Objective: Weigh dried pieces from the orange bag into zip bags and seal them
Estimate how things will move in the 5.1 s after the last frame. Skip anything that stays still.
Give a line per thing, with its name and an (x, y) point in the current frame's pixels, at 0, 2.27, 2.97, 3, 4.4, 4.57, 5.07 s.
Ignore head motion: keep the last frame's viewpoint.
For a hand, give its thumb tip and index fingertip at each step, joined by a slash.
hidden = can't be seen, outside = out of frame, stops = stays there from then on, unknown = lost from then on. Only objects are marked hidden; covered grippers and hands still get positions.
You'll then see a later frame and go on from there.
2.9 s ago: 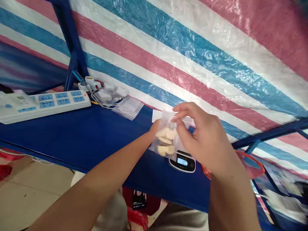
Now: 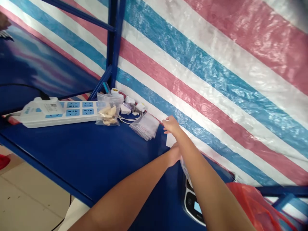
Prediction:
clear zip bag: (185, 168) outside outside outside outside outside outside
orange plastic bag: (253, 207) (253, 207) (253, 207) (253, 207) (252, 216) (254, 218) (265, 230)
left hand: (191, 144)/(189, 144) outside unknown
right hand: (163, 121)/(165, 118) outside outside outside (234, 208)/(230, 204) (240, 209)/(239, 209) (256, 212)/(265, 220)

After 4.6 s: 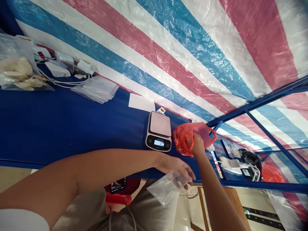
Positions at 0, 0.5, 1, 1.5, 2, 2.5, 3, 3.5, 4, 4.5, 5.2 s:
clear zip bag: (167, 187) (168, 186) (168, 185) (168, 184) (172, 183) (172, 187) (174, 182) (174, 180) (174, 178) (161, 126) (161, 126)
pale dried slices: hidden hidden hidden (210, 150) (199, 156) (188, 158) (167, 187) (167, 186) (167, 184) (158, 120) (158, 120)
left hand: (193, 185)/(193, 180) (194, 183)/(193, 179) (194, 180)/(193, 177) (195, 178)/(194, 173) (190, 182)/(197, 172) (188, 188)/(200, 174) (192, 181)/(197, 171) (191, 179)/(196, 171) (193, 178)/(198, 169) (174, 148)/(186, 140) (145, 106)/(143, 107)
right hand: (188, 137)/(187, 138) (194, 134)/(199, 137) unknown

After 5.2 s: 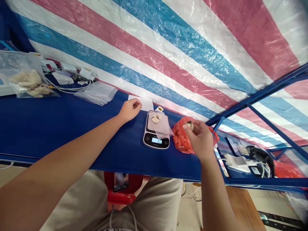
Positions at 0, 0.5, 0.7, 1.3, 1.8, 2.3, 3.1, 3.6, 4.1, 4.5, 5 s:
pale dried piece: (190, 125) (164, 124) (162, 126) (162, 126) (163, 123) (192, 127) hidden hidden hidden hidden hidden
dark-edged dried slices: hidden hidden hidden hidden hidden hidden hidden hidden (198, 148) (172, 146) (168, 143)
left hand: (142, 106)/(140, 107) (141, 106)/(140, 107) (141, 105)/(140, 107) (140, 105)/(139, 107) (141, 104)/(139, 107) (143, 104)/(140, 105) (145, 105)/(141, 106) (145, 105)/(140, 106) (143, 105)/(141, 107) (149, 108)/(148, 108) (151, 112)/(152, 112)
right hand: (184, 126)/(188, 122) (163, 123)/(162, 117) (166, 124)/(166, 118) (165, 125)/(168, 121) (164, 125)/(165, 124) (189, 126)/(190, 119) (188, 148)/(182, 142) (188, 134)/(186, 134) (200, 144)/(199, 139) (175, 142)/(173, 141) (167, 145)/(167, 142)

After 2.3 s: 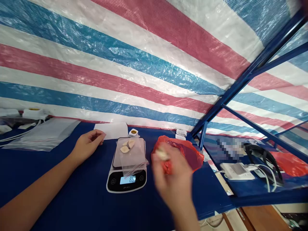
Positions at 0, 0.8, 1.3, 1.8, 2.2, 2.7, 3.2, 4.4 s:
clear zip bag: (132, 156) (132, 156) (132, 156) (132, 156) (132, 156) (133, 154) (134, 152) (137, 151)
dark-edged dried slices: hidden hidden hidden (179, 177) (150, 182) (142, 180) (139, 169) (134, 155)
left hand: (107, 135)/(105, 137) (110, 135)/(108, 137) (110, 135)/(108, 137) (108, 136)/(108, 138) (111, 141)/(112, 139) (115, 145)/(117, 143) (119, 148)/(123, 146) (104, 134)/(105, 132)
right hand: (157, 156)/(158, 146) (169, 180)/(160, 173) (169, 157)/(168, 157) (176, 178)/(178, 165) (145, 182)/(148, 176) (137, 188)/(136, 183) (140, 176)/(136, 168) (152, 183)/(154, 182)

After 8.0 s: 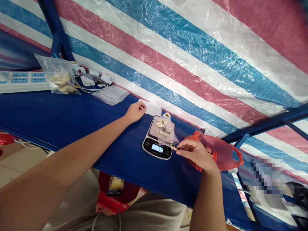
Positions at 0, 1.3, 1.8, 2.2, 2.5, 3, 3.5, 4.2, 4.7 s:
clear zip bag: (166, 131) (166, 131) (166, 131) (166, 131) (166, 131) (166, 131) (166, 131) (157, 127) (151, 131)
small dried piece: (176, 148) (167, 135) (167, 135) (167, 135) (167, 135) (167, 135) (167, 135) hidden hidden
left hand: (145, 110)/(146, 109) (145, 106)/(142, 105) (145, 108)/(136, 110) (145, 108)/(136, 111) (145, 108)/(136, 110) (145, 108)/(136, 111) (145, 108)/(136, 110) (145, 108)/(134, 109) (151, 109)/(147, 114)
right hand: (177, 152)/(177, 149) (188, 133)/(194, 133) (198, 131)/(207, 147) (195, 132)/(204, 145) (194, 133)/(202, 145) (196, 131)/(198, 141) (184, 134)/(183, 133) (177, 118)/(172, 118) (165, 119)/(163, 114)

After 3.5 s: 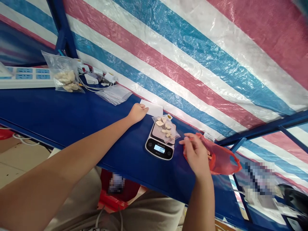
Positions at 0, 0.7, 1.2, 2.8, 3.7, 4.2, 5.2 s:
clear zip bag: (166, 129) (162, 129) (156, 132) (170, 131) stops
orange plastic bag: (215, 157) (215, 157) (215, 157) hidden (205, 154) stops
left hand: (148, 108)/(139, 111) (148, 109)/(138, 110) (154, 110)/(150, 114) (148, 106)/(137, 110) (146, 110)/(142, 119) (147, 107)/(140, 116) (142, 114)/(140, 116)
right hand: (186, 136)/(185, 134) (182, 120)/(176, 120) (171, 121)/(168, 116) unknown

